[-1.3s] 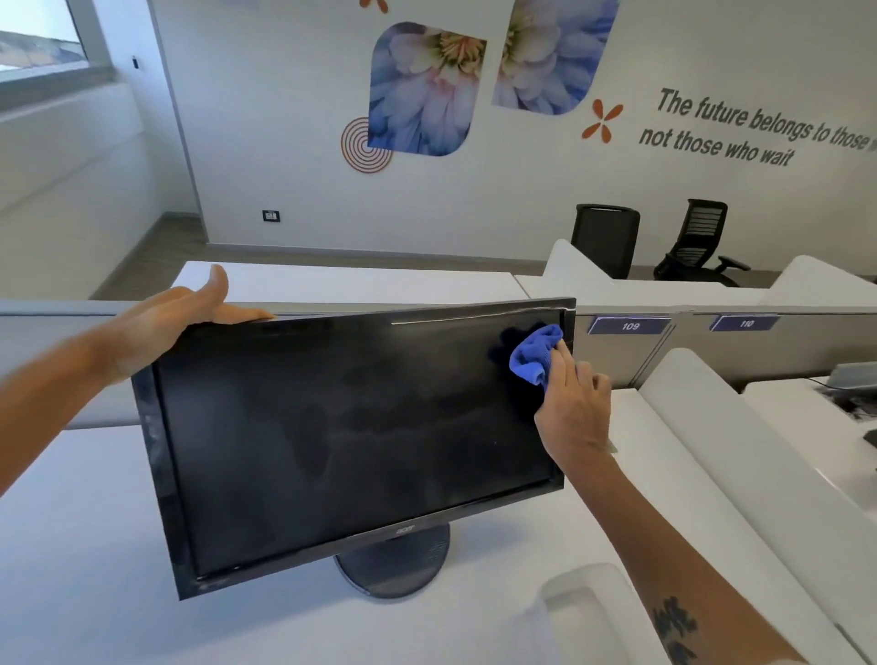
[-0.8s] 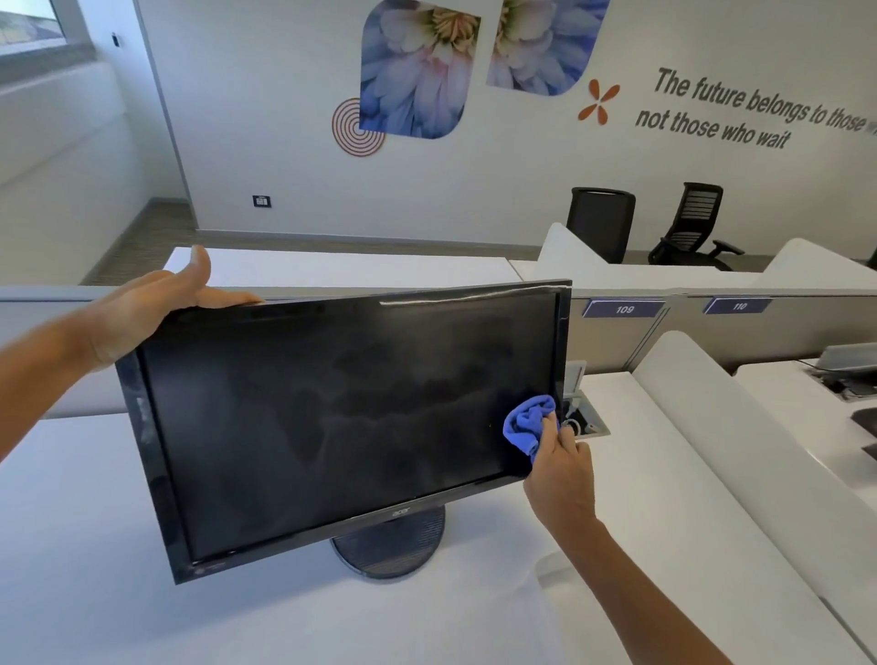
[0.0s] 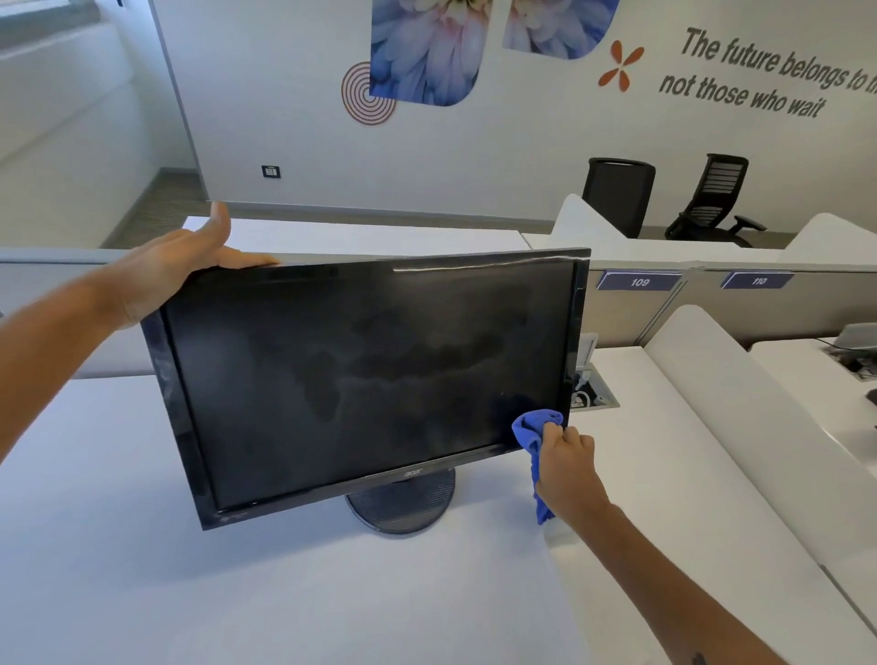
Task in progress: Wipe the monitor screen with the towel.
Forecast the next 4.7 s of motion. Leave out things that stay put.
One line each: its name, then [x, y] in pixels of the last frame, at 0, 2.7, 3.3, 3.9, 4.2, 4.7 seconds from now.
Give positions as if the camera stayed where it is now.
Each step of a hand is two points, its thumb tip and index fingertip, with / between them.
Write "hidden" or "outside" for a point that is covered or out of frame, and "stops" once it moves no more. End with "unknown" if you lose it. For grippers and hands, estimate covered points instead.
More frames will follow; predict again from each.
blue towel: [536, 441] [305, 511] [387, 462] [385, 420] [411, 426] [346, 487]
left hand: [230, 197]/[287, 265] [259, 264]/[272, 258] [258, 267]/[271, 258] stops
right hand: [527, 475]/[542, 439] [342, 482]/[331, 477] [405, 458]/[394, 441] [364, 439]/[379, 388] [413, 442]/[404, 403] [350, 519]/[326, 469]

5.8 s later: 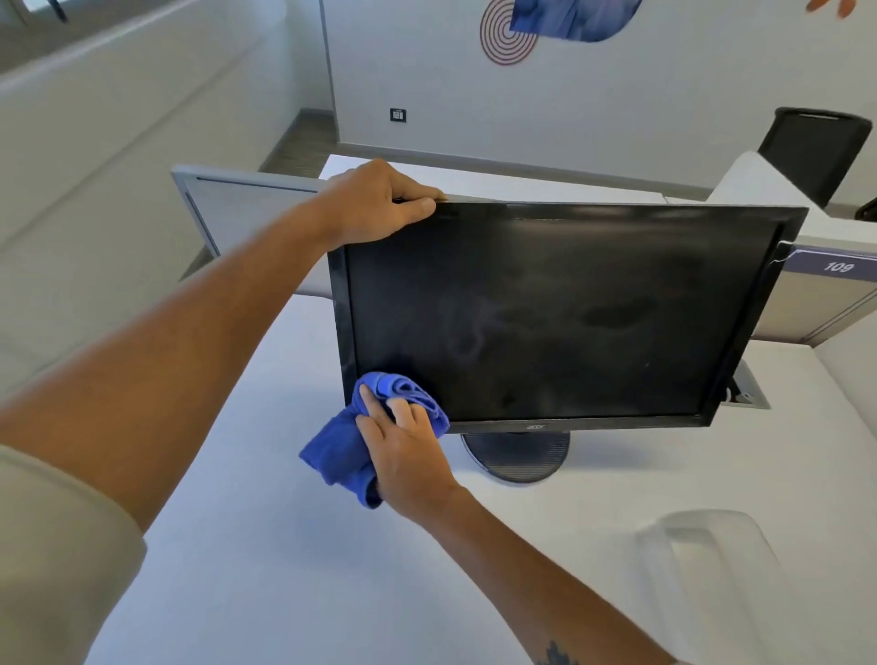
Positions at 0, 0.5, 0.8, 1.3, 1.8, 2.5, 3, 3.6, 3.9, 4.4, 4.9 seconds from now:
blue towel: [367, 436] [462, 452] [466, 449] [342, 435] [330, 420] [404, 448] [544, 442] [669, 434] [666, 427] [657, 418] [561, 430]
right hand: [375, 459]/[371, 431] [471, 487]/[460, 437] [481, 466]/[475, 431] [377, 460]/[362, 449] [361, 459]/[363, 435] [437, 453]/[429, 431] [561, 449]/[566, 421] [681, 445]/[691, 420] [687, 439]/[698, 425] [689, 433]/[686, 422] [596, 440]/[594, 426]

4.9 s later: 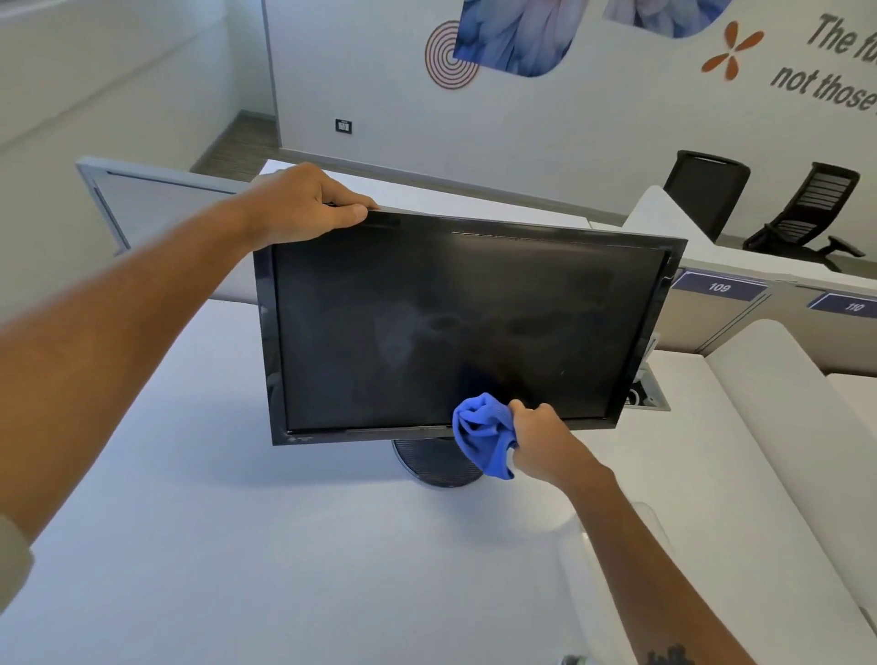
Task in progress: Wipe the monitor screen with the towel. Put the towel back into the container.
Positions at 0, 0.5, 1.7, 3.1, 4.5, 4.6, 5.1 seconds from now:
blue towel: [485, 433] [376, 449] [267, 433] hidden [710, 625] [713, 627] [704, 627]
left hand: [364, 207]/[376, 203] [363, 207]/[373, 205] [363, 205]/[372, 204] [393, 260]/[395, 230] outside/[671, 623] outside/[666, 618] outside/[661, 638]
right hand: [516, 441]/[515, 428] [413, 448]/[411, 432] [299, 442]/[304, 427] unknown

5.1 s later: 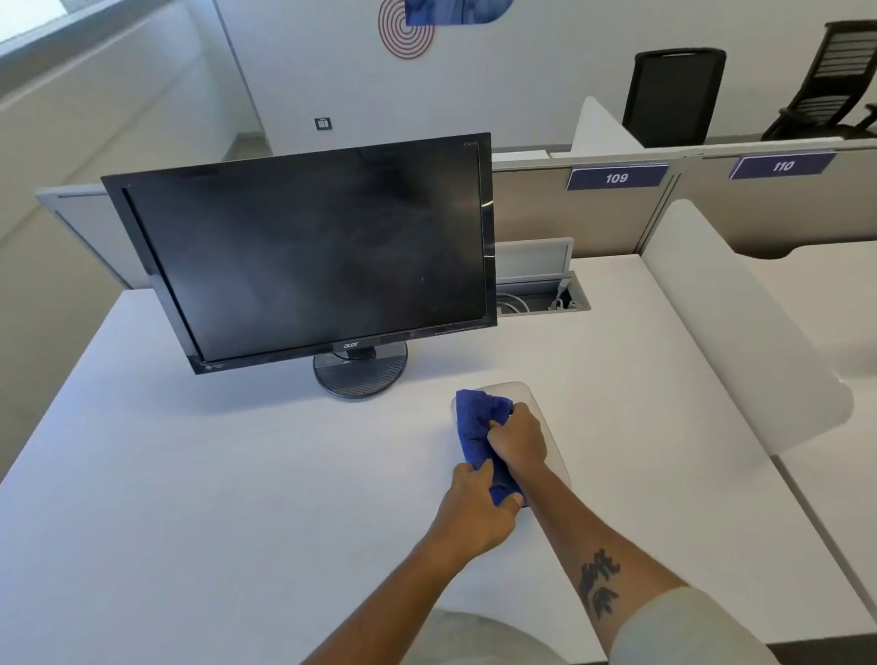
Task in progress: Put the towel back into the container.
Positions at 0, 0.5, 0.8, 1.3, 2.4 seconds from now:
blue towel: [485, 441] [474, 458] [455, 446] stops
small white spray bottle: hidden [444, 519] [444, 519] [440, 519] [519, 435]
left hand: [515, 491]/[499, 475] [438, 436]/[428, 404] [381, 459]/[369, 430] [355, 524]/[333, 472] [353, 534]/[330, 476]
right hand: [497, 427]/[499, 422] [478, 412]/[475, 396] [431, 457]/[435, 443] [440, 521]/[435, 499] [515, 444]/[520, 424]

